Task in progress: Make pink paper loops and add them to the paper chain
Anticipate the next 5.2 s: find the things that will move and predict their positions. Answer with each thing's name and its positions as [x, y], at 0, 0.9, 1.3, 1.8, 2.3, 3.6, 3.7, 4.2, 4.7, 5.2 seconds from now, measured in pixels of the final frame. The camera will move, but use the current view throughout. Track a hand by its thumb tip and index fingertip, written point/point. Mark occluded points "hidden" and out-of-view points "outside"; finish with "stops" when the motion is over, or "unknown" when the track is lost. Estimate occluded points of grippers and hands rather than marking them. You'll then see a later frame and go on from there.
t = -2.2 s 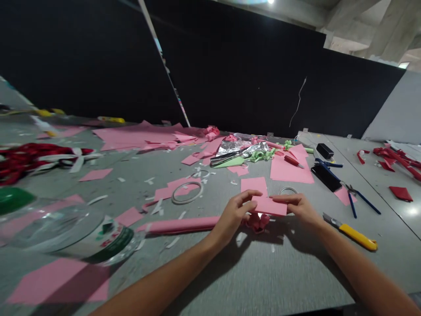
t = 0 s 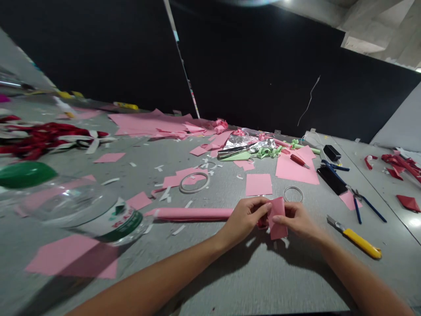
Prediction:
small pink paper sheet: [278, 218] [275, 226] [276, 219] [274, 215] [271, 208] [272, 197] stops
left hand: [274, 204]/[273, 214] [274, 207]/[276, 215] [272, 204]/[273, 213] [271, 201]/[272, 208] [266, 194]/[267, 202] [274, 202]/[264, 216] stops
right hand: [271, 217]/[269, 218] [280, 202]/[277, 213] [277, 207]/[276, 220] [276, 209]/[277, 224] [273, 209]/[278, 223] [276, 206]/[272, 218] stops

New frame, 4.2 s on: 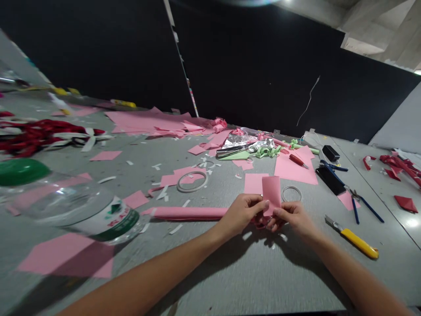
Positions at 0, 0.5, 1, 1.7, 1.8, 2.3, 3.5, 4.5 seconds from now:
small pink paper sheet: [272, 196] [272, 196] [272, 196] [274, 199] [273, 199] [275, 202] [277, 215] [270, 235]
left hand: [272, 203]/[264, 216] [272, 203]/[265, 215] [272, 203]/[264, 216] [272, 205]/[264, 220] [272, 205]/[264, 221] [272, 209]/[264, 224] [274, 221]/[261, 235] [273, 210]/[272, 219]
right hand: [273, 209]/[268, 220] [271, 209]/[269, 221] [273, 208]/[268, 219] [277, 204]/[277, 217] [276, 204]/[275, 217] [277, 203]/[277, 217] [285, 197]/[283, 209] [267, 219]/[275, 232]

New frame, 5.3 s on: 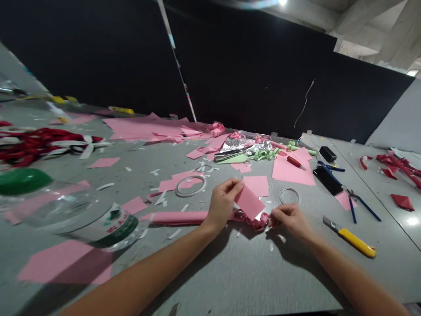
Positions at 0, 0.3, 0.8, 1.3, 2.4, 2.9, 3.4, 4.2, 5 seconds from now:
small pink paper sheet: [249, 202] [261, 218] [270, 202] [268, 204] [278, 205] [271, 206] [272, 202] [272, 204] [270, 206]
left hand: [245, 182]/[243, 191] [262, 197]/[260, 205] [266, 202]/[265, 208] [271, 209]/[269, 212] [272, 211]/[270, 209] [262, 199]/[265, 191] [268, 201]/[262, 208] [263, 198]/[264, 199] [269, 201]/[269, 203]
right hand: [269, 210]/[270, 224] [268, 216]/[265, 222] [276, 202]/[274, 207] [266, 215]/[265, 199] [277, 201]/[274, 208] [279, 200]/[279, 205] [276, 202]/[277, 205] [278, 208]/[272, 197] [272, 204]/[269, 208]

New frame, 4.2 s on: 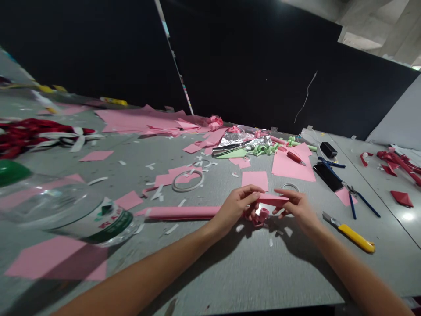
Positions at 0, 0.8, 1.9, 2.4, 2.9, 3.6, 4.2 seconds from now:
small pink paper sheet: [272, 200] [270, 202] [270, 205] [269, 206] [268, 207] [266, 211] [277, 200]
left hand: [263, 194]/[264, 195] [269, 197]/[268, 199] [270, 201]/[270, 203] [269, 201]/[268, 204] [268, 201]/[268, 203] [268, 207]/[266, 217] [252, 180]/[250, 187]
right hand: [278, 204]/[272, 193] [272, 201]/[268, 205] [269, 207]/[266, 215] [267, 207]/[266, 216] [269, 205]/[267, 220] [267, 211]/[266, 226] [280, 197]/[281, 215]

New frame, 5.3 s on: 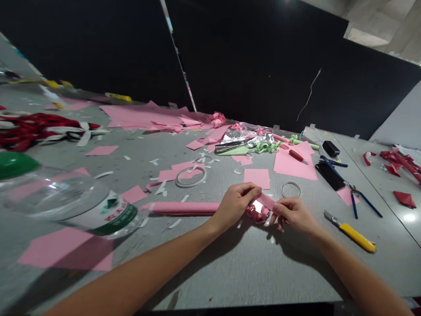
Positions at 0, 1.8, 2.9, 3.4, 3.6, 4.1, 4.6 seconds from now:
small pink paper sheet: [267, 202] [267, 179] hidden [266, 203] [272, 203] [270, 207] [272, 194]
left hand: [262, 188]/[260, 199] [264, 181]/[263, 181] unknown
right hand: [270, 205]/[268, 218] [269, 188]/[273, 199] unknown

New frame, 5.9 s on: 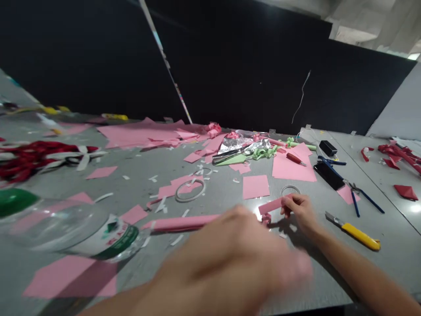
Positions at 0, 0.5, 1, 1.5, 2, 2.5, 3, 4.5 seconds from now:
right hand: [281, 198]/[281, 212] [276, 202]/[276, 213] [276, 201]/[277, 213] [274, 205]/[275, 216] [275, 204]/[274, 215] [275, 206]/[273, 214] [279, 202]/[273, 205] [269, 220]/[273, 217]

